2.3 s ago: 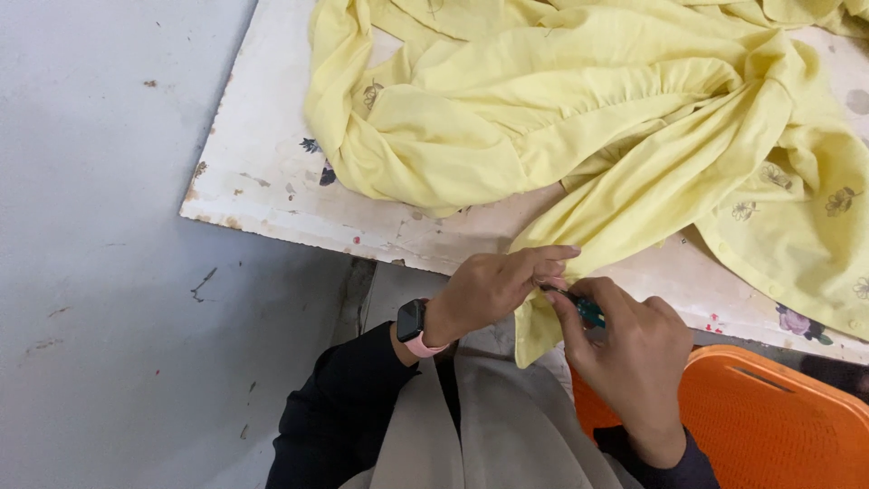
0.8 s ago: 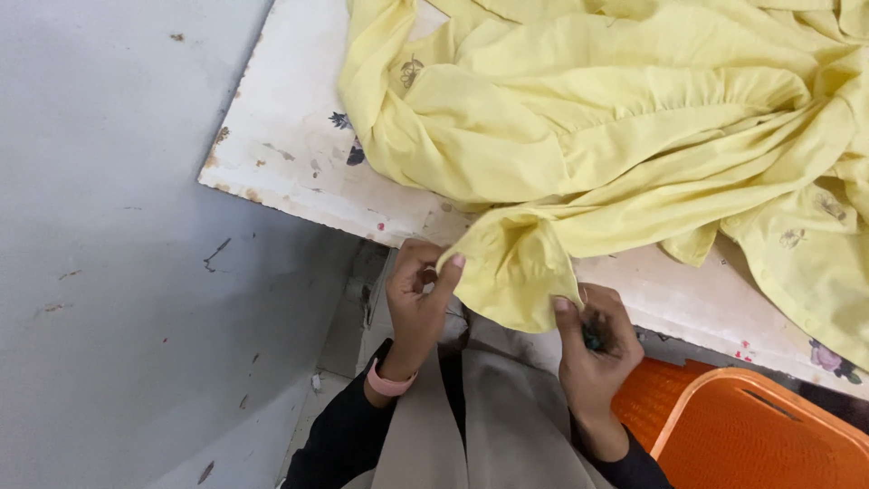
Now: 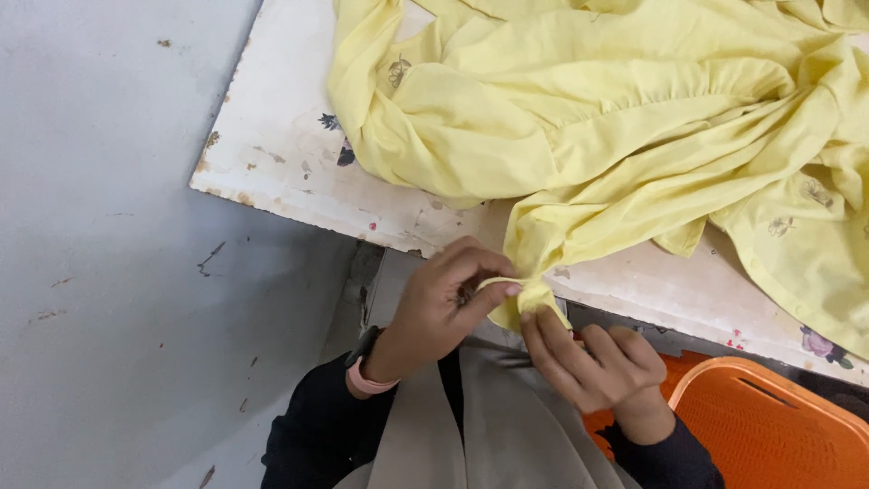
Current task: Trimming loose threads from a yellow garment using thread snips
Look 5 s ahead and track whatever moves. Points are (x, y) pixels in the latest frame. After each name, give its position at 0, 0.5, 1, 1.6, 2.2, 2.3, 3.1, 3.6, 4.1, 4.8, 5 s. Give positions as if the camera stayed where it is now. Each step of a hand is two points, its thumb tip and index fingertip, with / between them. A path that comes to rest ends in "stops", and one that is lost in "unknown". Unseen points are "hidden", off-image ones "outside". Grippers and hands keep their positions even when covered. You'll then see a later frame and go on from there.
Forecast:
yellow embroidered blouse: (625, 129) (632, 127) (638, 123) (662, 123) (662, 125) (645, 133) (600, 178) (600, 165) (584, 157) (578, 164) (576, 164)
teal-handled thread snips: (569, 349) (559, 367) (544, 385) (579, 390) (867, 326) outside (588, 269) (600, 215) (589, 184) (596, 185) (587, 186)
left hand: (514, 286)/(513, 278) (543, 313)/(549, 313) (531, 347)/(541, 339) (538, 381)/(552, 354) (445, 137)/(457, 136) (412, 126)/(423, 128) (594, 166)/(579, 156) (565, 129)/(563, 145) (560, 123)/(561, 129) (554, 149)/(550, 116) (553, 150)/(549, 117)
right hand: (535, 333)/(530, 320) (543, 343)/(540, 330) (559, 373)/(551, 355) (560, 361)/(547, 337) (849, 312)/outside outside (573, 278)/(583, 237) (569, 215)/(598, 202) (563, 174)/(600, 172) (568, 191)/(591, 173) (568, 187)/(585, 173)

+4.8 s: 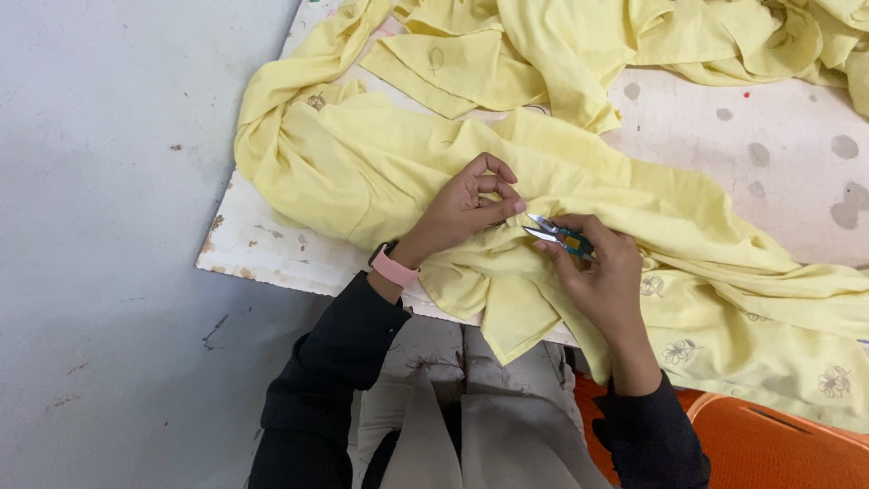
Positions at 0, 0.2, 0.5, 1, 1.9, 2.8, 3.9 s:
yellow embroidered blouse: (543, 217) (541, 217) (541, 220) (552, 226) (538, 228) (511, 193) (521, 205)
teal-handled thread snips: (559, 235) (552, 236) (636, 232) (702, 198) (672, 385) (749, 346) (635, 339)
left hand: (519, 206)/(513, 178) (519, 207)/(513, 179) (513, 202)/(507, 176) (483, 172)/(479, 170) (325, 226)/(340, 206) unknown
right hand: (536, 242)/(554, 224) (536, 238)/(548, 225) (572, 236)/(638, 192) (664, 195)/(675, 200) (691, 399)/(666, 363) (751, 354)/(738, 316) (615, 343)/(637, 316)

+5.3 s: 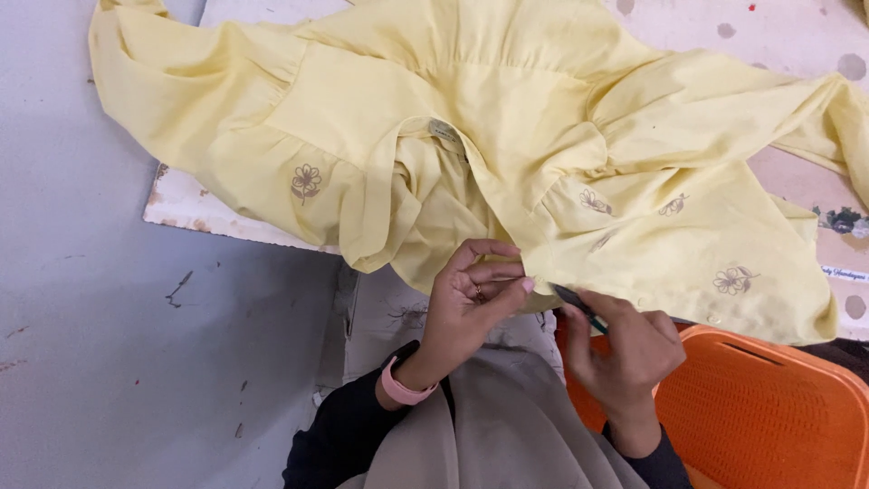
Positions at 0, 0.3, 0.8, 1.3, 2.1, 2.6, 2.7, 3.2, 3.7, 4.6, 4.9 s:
yellow embroidered blouse: (489, 149) (485, 151) (486, 152) (491, 156) (482, 145) (481, 146) (481, 147) (471, 143) (470, 144) (463, 151) (466, 150)
teal-handled thread snips: (581, 307) (593, 309) (624, 294) (610, 298) (534, 270) (516, 272) (523, 270) (529, 251) (511, 253) (552, 265) (515, 288)
left hand: (530, 285)/(517, 257) (527, 287)/(531, 257) (548, 278)/(548, 269) (552, 277)/(555, 268) (437, 208)/(437, 204) (441, 207)/(439, 198) (431, 200)/(431, 189) (386, 162)/(385, 153) (387, 161)/(386, 156) (487, 256)/(480, 217) (492, 271)/(496, 226)
right hand: (571, 300)/(582, 290) (572, 303)/(592, 284) (589, 291)/(617, 266) (584, 287)/(609, 278) (522, 267)/(529, 248) (505, 269)/(507, 254) (516, 266)/(520, 252) (533, 251)/(533, 239) (516, 256)/(516, 241) (524, 251)/(524, 246) (506, 259)/(503, 254)

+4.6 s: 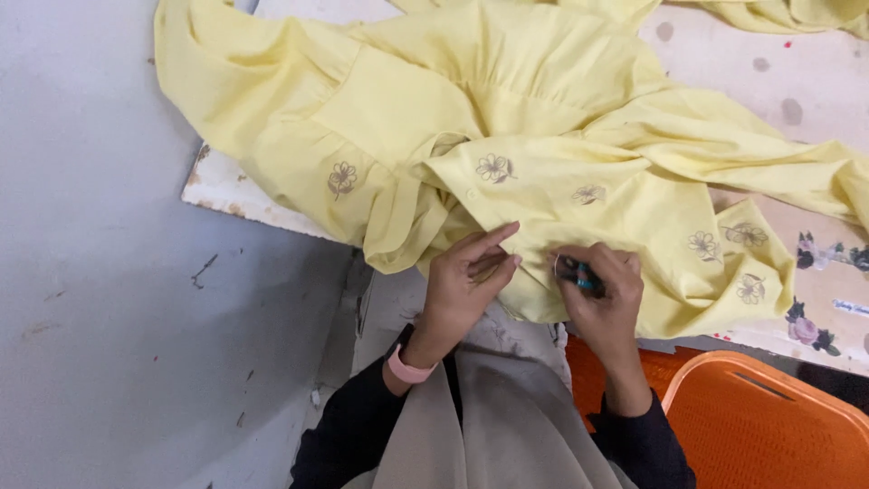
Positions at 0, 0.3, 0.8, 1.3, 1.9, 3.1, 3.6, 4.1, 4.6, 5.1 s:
teal-handled thread snips: (580, 274) (542, 294) (573, 273) (561, 276) (565, 278) (567, 322) (552, 338) (624, 322) (571, 289) (601, 258)
left hand: (516, 261)/(513, 222) (521, 275)/(531, 231) (517, 267)/(508, 220) (520, 272)/(518, 228) (518, 274)/(516, 225) (528, 290)/(532, 235) (531, 298)/(543, 246) (527, 293)/(533, 234) (528, 294)/(530, 236) (471, 208)/(475, 168)
right hand: (552, 259)/(554, 254) (535, 266)/(533, 260) (552, 273)/(572, 252) (552, 269)/(555, 262) (550, 269)/(559, 261) (565, 280)/(546, 273) (568, 296)/(552, 290) (625, 298)/(620, 279) (565, 284)/(566, 277) (587, 256)/(602, 229)

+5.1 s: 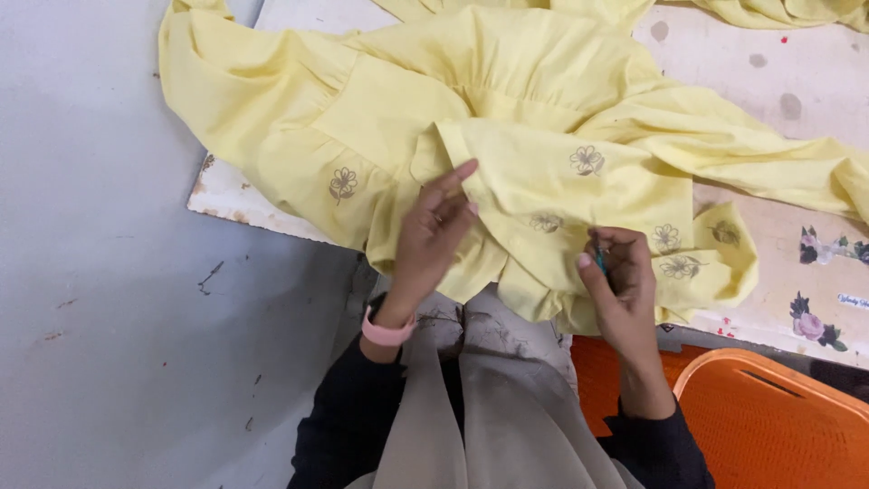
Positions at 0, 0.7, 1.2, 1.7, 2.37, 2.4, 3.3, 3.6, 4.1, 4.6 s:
yellow embroidered blouse: (502, 156) (498, 154) (486, 161) (475, 163) stops
teal-handled thread snips: (599, 257) (612, 280) (698, 283) (661, 276) (729, 271) (741, 275) (648, 295) (623, 302) (588, 298) (585, 297)
left hand: (468, 210)/(472, 170) (500, 266)/(466, 172) (419, 141)/(390, 108) (499, 222)/(452, 144) (485, 201)/(436, 129) (485, 201)/(436, 129) (568, 298)/(571, 247) (564, 274)/(571, 243) (572, 298)/(570, 246) (571, 300)/(574, 252)
right hand: (585, 255)/(599, 228) (578, 288)/(623, 239) (661, 271)/(673, 260) (648, 265)/(650, 249) (684, 233)/(743, 236) (696, 237)/(741, 242) (598, 278)/(621, 253) (605, 292)/(628, 279) (586, 301)/(605, 299) (579, 303)/(600, 296)

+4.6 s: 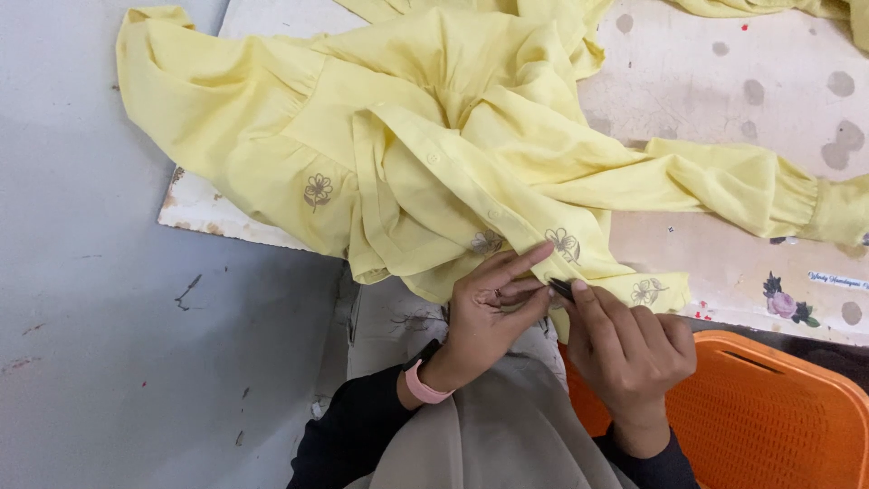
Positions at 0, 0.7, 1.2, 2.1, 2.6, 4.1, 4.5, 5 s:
teal-handled thread snips: (563, 289) (679, 307) (575, 259) (622, 302) (664, 367) (647, 365) (600, 280) (616, 288)
left hand: (550, 293)/(550, 245) (461, 178)/(444, 119) (463, 203)/(447, 163) (543, 242)/(551, 216) (556, 274)/(560, 229) (574, 270)/(567, 262) (558, 260)/(555, 262) (571, 281)/(560, 277)
right hand: (558, 295)/(578, 288) (636, 274)/(670, 272) (580, 224)/(579, 224) (588, 269)/(580, 282) (637, 331)/(622, 340) (604, 314)/(604, 316) (575, 282)/(594, 263) (582, 291)/(598, 269)

